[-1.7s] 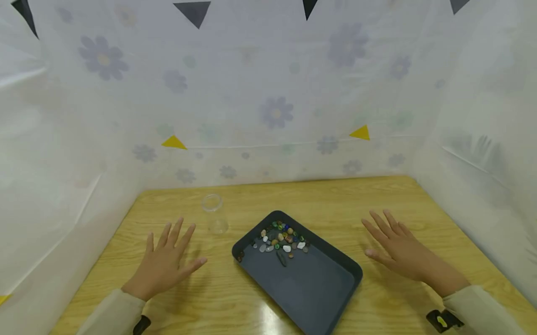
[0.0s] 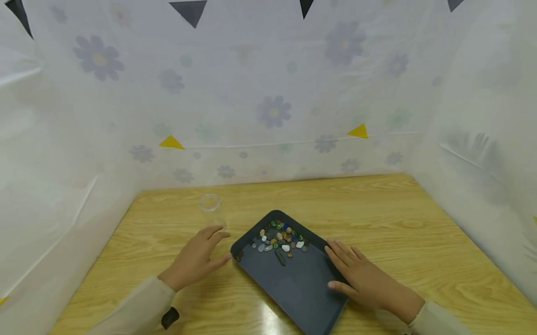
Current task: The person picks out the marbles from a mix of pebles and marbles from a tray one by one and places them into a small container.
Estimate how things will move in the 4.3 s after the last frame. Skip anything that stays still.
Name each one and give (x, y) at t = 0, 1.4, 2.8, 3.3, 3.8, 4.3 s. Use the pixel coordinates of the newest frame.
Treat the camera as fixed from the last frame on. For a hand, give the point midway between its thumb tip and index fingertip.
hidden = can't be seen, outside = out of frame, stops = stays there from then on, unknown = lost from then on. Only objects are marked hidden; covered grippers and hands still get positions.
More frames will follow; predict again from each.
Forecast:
reddish-brown marble: (239, 255) hidden (231, 211) (212, 201) stops
left hand: (233, 246) (243, 253) (232, 211) (213, 201) stops

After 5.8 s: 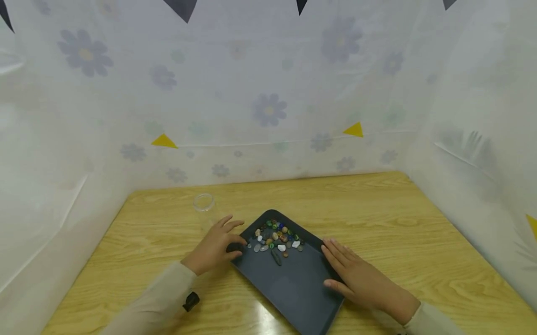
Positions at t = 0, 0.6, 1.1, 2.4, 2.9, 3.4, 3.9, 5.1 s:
dark amber marble: hidden hidden (243, 247) (204, 198) (202, 199) (201, 199) (201, 200) hidden
left hand: (246, 250) (244, 249) (245, 250) (206, 199) (202, 200) unknown

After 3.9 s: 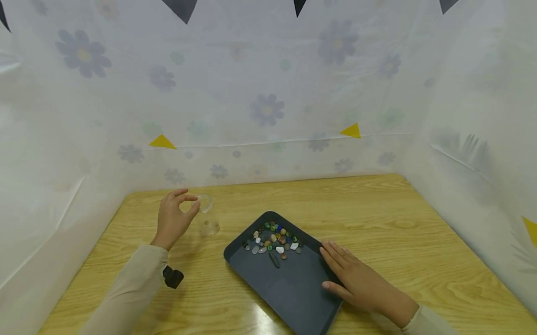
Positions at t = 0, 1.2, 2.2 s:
left hand: (200, 202) (205, 199) (269, 245)

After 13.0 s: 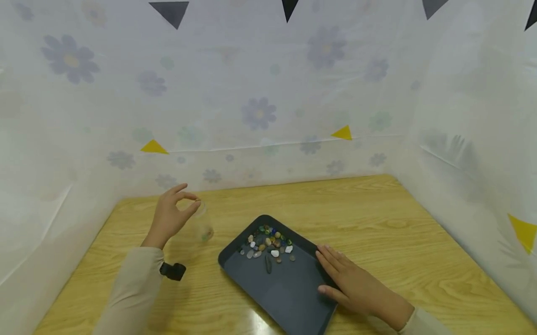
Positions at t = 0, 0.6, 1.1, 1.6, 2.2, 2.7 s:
left hand: (202, 202) (196, 207) (197, 207) (197, 207) (198, 205) (248, 193)

